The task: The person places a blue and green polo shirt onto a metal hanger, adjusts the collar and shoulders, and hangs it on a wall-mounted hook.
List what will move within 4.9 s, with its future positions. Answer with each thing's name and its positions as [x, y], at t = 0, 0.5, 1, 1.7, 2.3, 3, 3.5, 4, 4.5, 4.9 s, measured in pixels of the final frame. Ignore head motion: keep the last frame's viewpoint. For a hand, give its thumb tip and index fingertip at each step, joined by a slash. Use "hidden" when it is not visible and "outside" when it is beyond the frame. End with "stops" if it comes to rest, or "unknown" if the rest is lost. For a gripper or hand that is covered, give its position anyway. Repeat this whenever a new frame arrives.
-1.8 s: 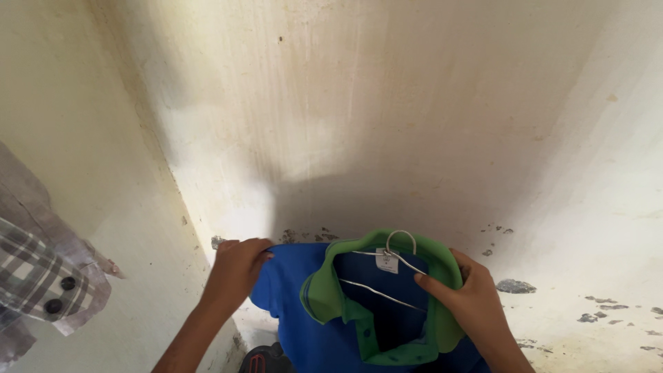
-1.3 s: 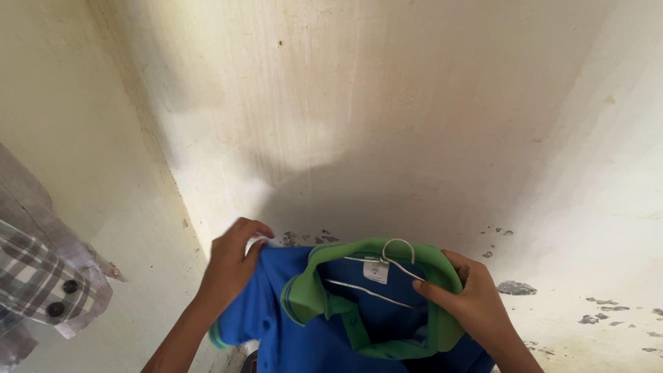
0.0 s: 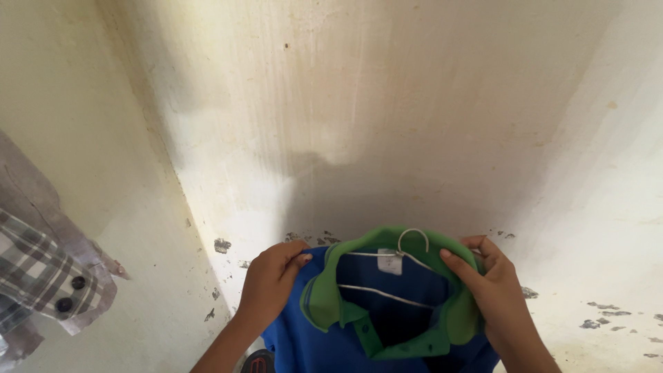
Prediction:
blue polo shirt with green collar: [373, 321] [381, 328] [381, 330] [374, 323] [376, 314] [387, 309] [396, 308] [400, 305] [405, 301] [403, 290]
metal wire hanger: [398, 261] [403, 283] [402, 284] [391, 273] [394, 254] [402, 232] [410, 227] [421, 224] [423, 220] [408, 203]
left hand: [309, 254]/[308, 258] [313, 270]/[313, 262] [310, 268]/[309, 262] [303, 262]/[303, 255] [304, 255]/[302, 251] [306, 243]/[307, 244] [311, 243]/[314, 243] [316, 241]/[317, 241] [317, 240]/[320, 242] [309, 236]/[314, 241]
right hand: [447, 254]/[452, 250] [438, 258]/[437, 258] [439, 266]/[441, 273] [433, 296]/[438, 288] [447, 261]/[449, 253] [419, 307]/[416, 306] [416, 310]/[418, 300] [401, 320]/[405, 310] [404, 317]/[412, 309] [407, 323]/[402, 308]

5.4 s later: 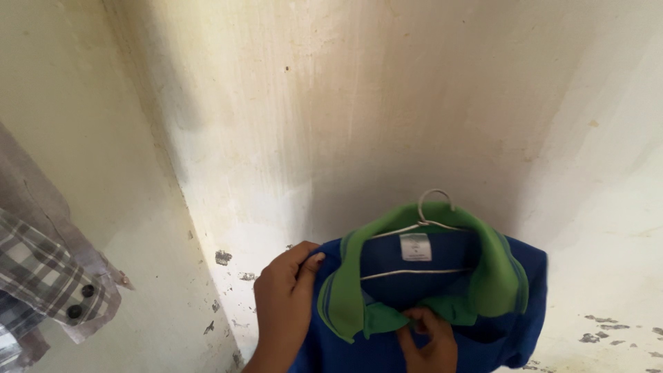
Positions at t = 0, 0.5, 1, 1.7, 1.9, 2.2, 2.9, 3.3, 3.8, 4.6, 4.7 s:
blue polo shirt with green collar: [409, 306] [381, 307] [384, 308] [405, 312] [406, 313] [407, 322] [395, 281] [408, 283] stops
metal wire hanger: [424, 229] [386, 227] [412, 240] [420, 245] [415, 249] [403, 250] [371, 242] [376, 251] [370, 244] [379, 249] [379, 251]
left hand: [319, 254]/[323, 253] [298, 259]/[303, 257] [311, 265]/[318, 264] [387, 324]/[395, 264] [369, 308]/[377, 275] [362, 293]/[370, 271] [362, 307]/[362, 286] [360, 304]/[353, 299] [366, 296]/[362, 287] [369, 308]/[356, 286] [370, 308]/[356, 290]
right hand: [398, 324]/[407, 315] [402, 314]/[413, 308] [390, 277]/[404, 225] [400, 272]/[408, 257] [400, 285]/[403, 261] [388, 294]/[392, 266] [385, 302]/[392, 288] [383, 313]/[379, 301] [374, 314]/[380, 288] [375, 320]/[381, 294] [376, 320]/[382, 295]

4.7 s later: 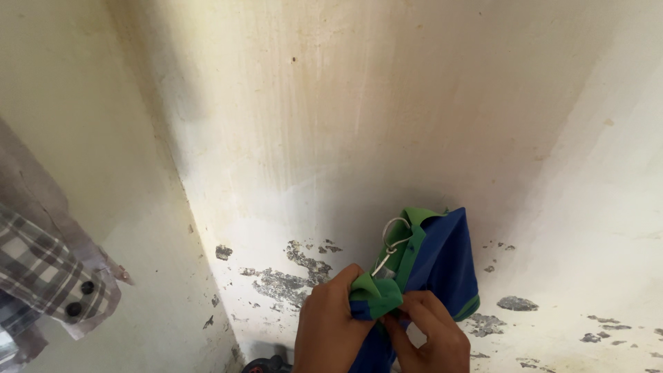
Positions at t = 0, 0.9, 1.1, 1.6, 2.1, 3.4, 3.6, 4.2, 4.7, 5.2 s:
blue polo shirt with green collar: [414, 282] [366, 300] [356, 287] [334, 267] [329, 269] [343, 273] [344, 274] [342, 276] stops
metal wire hanger: [390, 250] [378, 206] [367, 183] [349, 165] [338, 169] [344, 187] [346, 189] [348, 195] [351, 201] [346, 198]
left hand: [381, 309]/[367, 289] [366, 257]/[362, 239] [359, 229]/[360, 211] [335, 209]/[343, 190] [323, 205]/[329, 190] [325, 230]/[328, 211] [325, 227]/[328, 219] [321, 223]/[326, 224] [321, 229]/[327, 223] [326, 230]/[323, 226]
right hand: [385, 320]/[391, 295] [378, 270]/[374, 242] [364, 241]/[362, 221] [346, 221]/[337, 203] [331, 216]/[320, 198] [340, 237]/[339, 223] [337, 233]/[339, 219] [346, 222]/[343, 219] [334, 226]/[334, 226] [343, 232]/[354, 238]

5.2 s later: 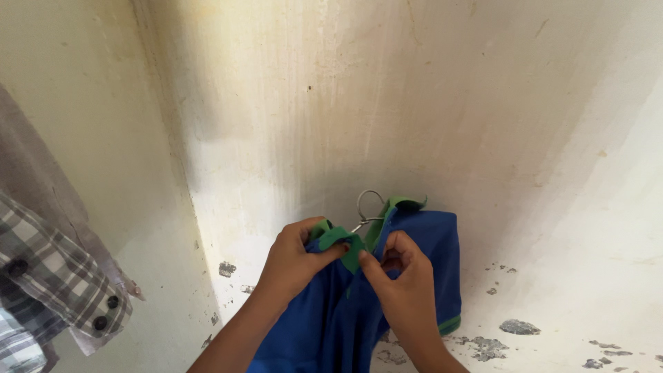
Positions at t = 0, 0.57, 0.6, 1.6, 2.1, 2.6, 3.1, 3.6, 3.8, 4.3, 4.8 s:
blue polo shirt with green collar: [357, 300] [359, 308] [359, 308] [350, 308] [354, 317] [355, 317] [361, 316] [357, 321] [357, 322] [359, 327] [364, 332]
metal wire hanger: [364, 221] [372, 226] [372, 226] [369, 228] [373, 236] [381, 235] [371, 230] [377, 235] [379, 240] [378, 239] [384, 251]
left hand: [344, 250]/[340, 247] [352, 257]/[350, 255] [352, 257]/[351, 255] [349, 260]/[357, 257] [346, 263]/[355, 269] [357, 261]/[363, 265] [356, 261]/[358, 268] [363, 274]/[365, 277] [360, 282]/[363, 284] [363, 276]/[363, 284] [359, 297]/[363, 296]
right hand: [361, 253]/[371, 259] [361, 255]/[372, 252] [361, 255]/[372, 251] [356, 271]/[362, 258] [357, 276]/[358, 263] [363, 283]/[365, 272] [364, 272]/[365, 269] [367, 285]/[376, 272] [376, 281]/[378, 273] [366, 291]/[371, 278] [368, 302]/[376, 292]

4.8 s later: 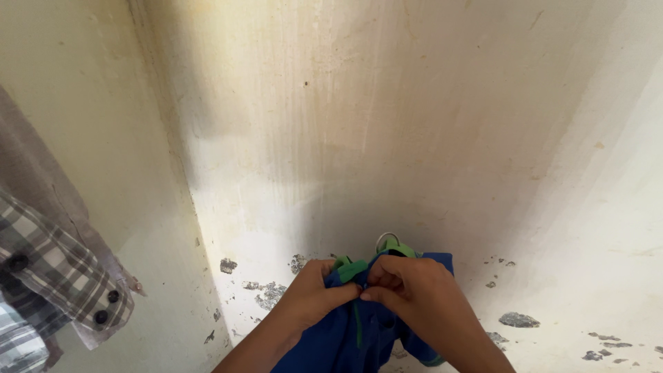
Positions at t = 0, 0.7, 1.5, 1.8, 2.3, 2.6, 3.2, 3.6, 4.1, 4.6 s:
blue polo shirt with green collar: [360, 323] [374, 322] [369, 329] [368, 326] [361, 321] [351, 310] [349, 322] [353, 322] [365, 325] [364, 329]
metal wire hanger: [380, 243] [389, 233] [383, 260] [383, 249] [381, 238] [376, 226] [375, 237] [377, 234] [381, 238] [386, 242]
left hand: [356, 290]/[360, 288] [351, 273]/[361, 263] [357, 291]/[362, 287] [358, 286]/[366, 284] [357, 274]/[365, 278] [352, 268]/[359, 267] [359, 295]/[353, 287] [355, 287]/[356, 287] [363, 295]/[361, 296] [359, 299]/[358, 296]
right hand: [364, 294]/[372, 284] [393, 269]/[390, 244] [387, 296]/[385, 286] [371, 301]/[372, 292] [367, 289]/[372, 276] [365, 275]/[370, 265] [361, 283]/[370, 285] [367, 286]/[362, 277] [380, 286]/[373, 281] [375, 306]/[376, 291]

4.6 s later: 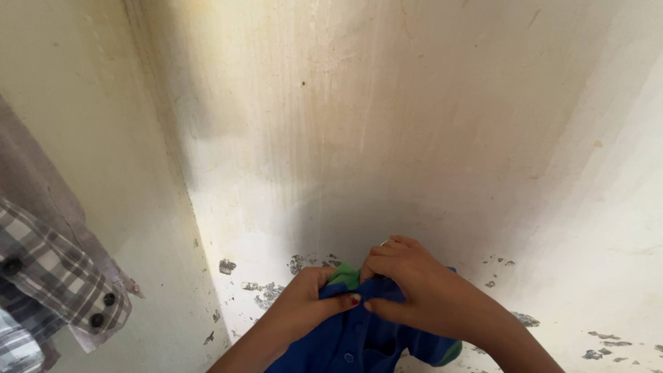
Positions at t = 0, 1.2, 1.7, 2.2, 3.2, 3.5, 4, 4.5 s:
blue polo shirt with green collar: [363, 332] [386, 331] [394, 342] [372, 338] [368, 319] [370, 319] [382, 313] [396, 320]
metal wire hanger: [384, 243] [377, 282] [383, 292] [384, 286] [397, 252] [388, 259] [399, 250] [394, 259]
left hand: [358, 301]/[357, 297] [353, 327]/[347, 319] [357, 346]/[349, 323] [350, 344]/[350, 318] [333, 310]/[338, 289] [329, 306]/[329, 292] [346, 340]/[349, 330] [343, 275]/[321, 235]
right hand: [373, 308]/[374, 293] [385, 260]/[379, 258] [390, 264]/[397, 287] [392, 262]/[400, 284] [392, 240]/[416, 242] [383, 248]/[412, 254] [398, 236]/[421, 247] [391, 245]/[406, 253]

